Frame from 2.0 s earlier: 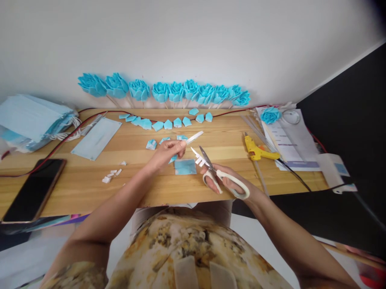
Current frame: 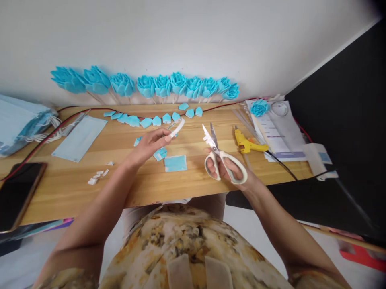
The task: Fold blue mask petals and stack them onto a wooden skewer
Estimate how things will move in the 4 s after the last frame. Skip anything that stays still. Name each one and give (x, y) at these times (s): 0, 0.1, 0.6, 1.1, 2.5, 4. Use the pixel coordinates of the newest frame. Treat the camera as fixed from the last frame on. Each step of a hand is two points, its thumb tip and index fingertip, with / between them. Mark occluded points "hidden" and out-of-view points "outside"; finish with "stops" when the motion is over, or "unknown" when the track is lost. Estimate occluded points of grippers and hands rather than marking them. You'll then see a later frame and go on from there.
white-handled scissors: (220, 157) (224, 156) (214, 173) (207, 171) (202, 185) (207, 161)
thin white tape roll: (176, 128) (180, 131) (184, 132) (195, 139) (192, 142) (204, 132)
left hand: (173, 136)/(174, 140) (177, 138)/(176, 140) (172, 137)/(184, 141) (182, 147)/(189, 148) (187, 148)/(179, 158) (155, 149)/(153, 154)
right hand: (223, 158)/(206, 152) (227, 158)/(209, 151) (222, 180)/(198, 173) (212, 174)/(190, 171) (202, 188)/(184, 180) (210, 155)/(209, 159)

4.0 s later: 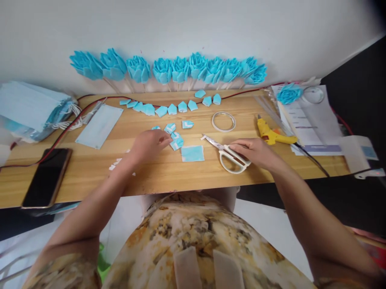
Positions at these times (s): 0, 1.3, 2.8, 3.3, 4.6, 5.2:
folded blue mask petal: (177, 144) (194, 139) (193, 149) (180, 126) (189, 141) (191, 142)
left hand: (172, 139)/(169, 144) (130, 152)/(133, 150) (194, 147)/(194, 149) (180, 123)/(178, 129) (192, 137)/(186, 141) (190, 138)/(187, 142)
right hand: (229, 146)/(227, 150) (193, 138)/(190, 133) (195, 148)/(188, 134) (222, 140)/(216, 138) (209, 142)/(203, 142) (202, 141)/(196, 142)

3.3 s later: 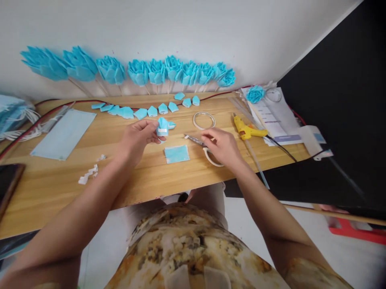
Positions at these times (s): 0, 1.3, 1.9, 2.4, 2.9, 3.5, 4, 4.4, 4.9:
folded blue mask petal: (162, 127) (173, 142) (175, 143) (174, 142) (174, 141) (173, 136) (175, 136) (175, 138) (173, 135)
left hand: (160, 122)/(159, 128) (174, 136)/(169, 141) (173, 136)/(170, 141) (176, 135)/(171, 140) (174, 135)/(175, 131) (171, 132)/(173, 125) (172, 131)/(174, 123) (173, 138)/(170, 116) (172, 129)/(167, 134)
right hand: (204, 136)/(199, 136) (191, 139)/(186, 139) (185, 138)/(179, 140) (182, 139)/(177, 141) (180, 139)/(174, 140) (180, 135)/(175, 124) (175, 138)/(172, 122) (175, 136)/(169, 118) (172, 133)/(167, 118)

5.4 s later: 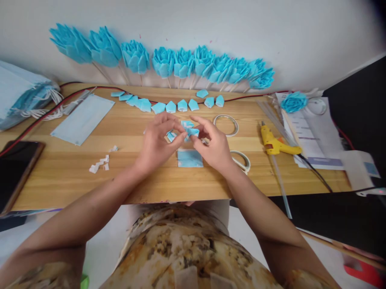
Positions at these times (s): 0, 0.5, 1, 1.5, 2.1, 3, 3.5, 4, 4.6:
folded blue mask petal: (191, 133) (191, 135) (194, 136) (192, 132) (191, 133) (192, 134) (191, 134) (191, 134) (188, 144)
left hand: (187, 133)/(183, 135) (183, 135)/(185, 139) (184, 136)/(185, 139) (186, 124)/(183, 122) (189, 135)/(181, 140) (188, 135)/(182, 141) (189, 127)/(181, 138) (182, 127)/(180, 133) (185, 136)/(184, 141)
right hand: (192, 137)/(188, 119) (191, 138)/(184, 121) (193, 138)/(186, 119) (193, 135)/(190, 117) (194, 132)/(191, 116) (200, 126)/(197, 114) (198, 128)/(198, 114) (198, 128)/(197, 114) (192, 134)/(191, 119)

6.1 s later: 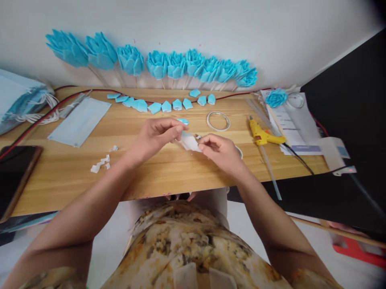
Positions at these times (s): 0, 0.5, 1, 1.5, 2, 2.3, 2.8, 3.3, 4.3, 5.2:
rectangular blue mask piece: (190, 142) (184, 127) (194, 139) (195, 139) (193, 139) (200, 134) (197, 135) (197, 136) (193, 141) (200, 136)
left hand: (185, 128)/(183, 137) (189, 127)/(187, 138) (193, 137)/(191, 146) (195, 138)/(191, 148) (194, 138)/(191, 146) (192, 128)/(194, 144) (193, 139)/(186, 145) (186, 130)/(189, 136) (185, 128)/(180, 136) (191, 129)/(183, 138)
right hand: (198, 147)/(198, 150) (191, 142)/(185, 140) (208, 125)/(201, 126) (201, 130)/(202, 134) (203, 127)/(195, 132) (202, 129)/(204, 132) (202, 130)/(202, 133) (203, 128)/(201, 134) (201, 132)/(200, 140) (209, 127)/(206, 134)

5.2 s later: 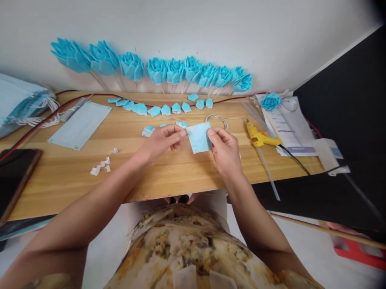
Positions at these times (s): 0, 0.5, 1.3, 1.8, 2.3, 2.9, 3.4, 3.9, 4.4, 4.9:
rectangular blue mask piece: (199, 137) (202, 132) (191, 132) (186, 120) (191, 121) (178, 123) (179, 126) (181, 128) (186, 128) (184, 125)
left hand: (190, 131)/(183, 140) (190, 129)/(191, 143) (193, 139)/(190, 134) (179, 122)/(174, 121) (177, 120)/(176, 118) (179, 123)/(175, 128) (183, 127)/(176, 136) (184, 132)/(176, 143) (188, 129)/(182, 138) (184, 131)/(177, 141)
right hand: (207, 129)/(205, 136) (209, 131)/(203, 135) (191, 140)/(191, 135) (194, 143)/(202, 114) (197, 129)/(203, 110) (198, 136)/(200, 113) (187, 139)/(183, 140) (189, 137)/(190, 135) (191, 134)/(187, 125) (197, 124)/(190, 120)

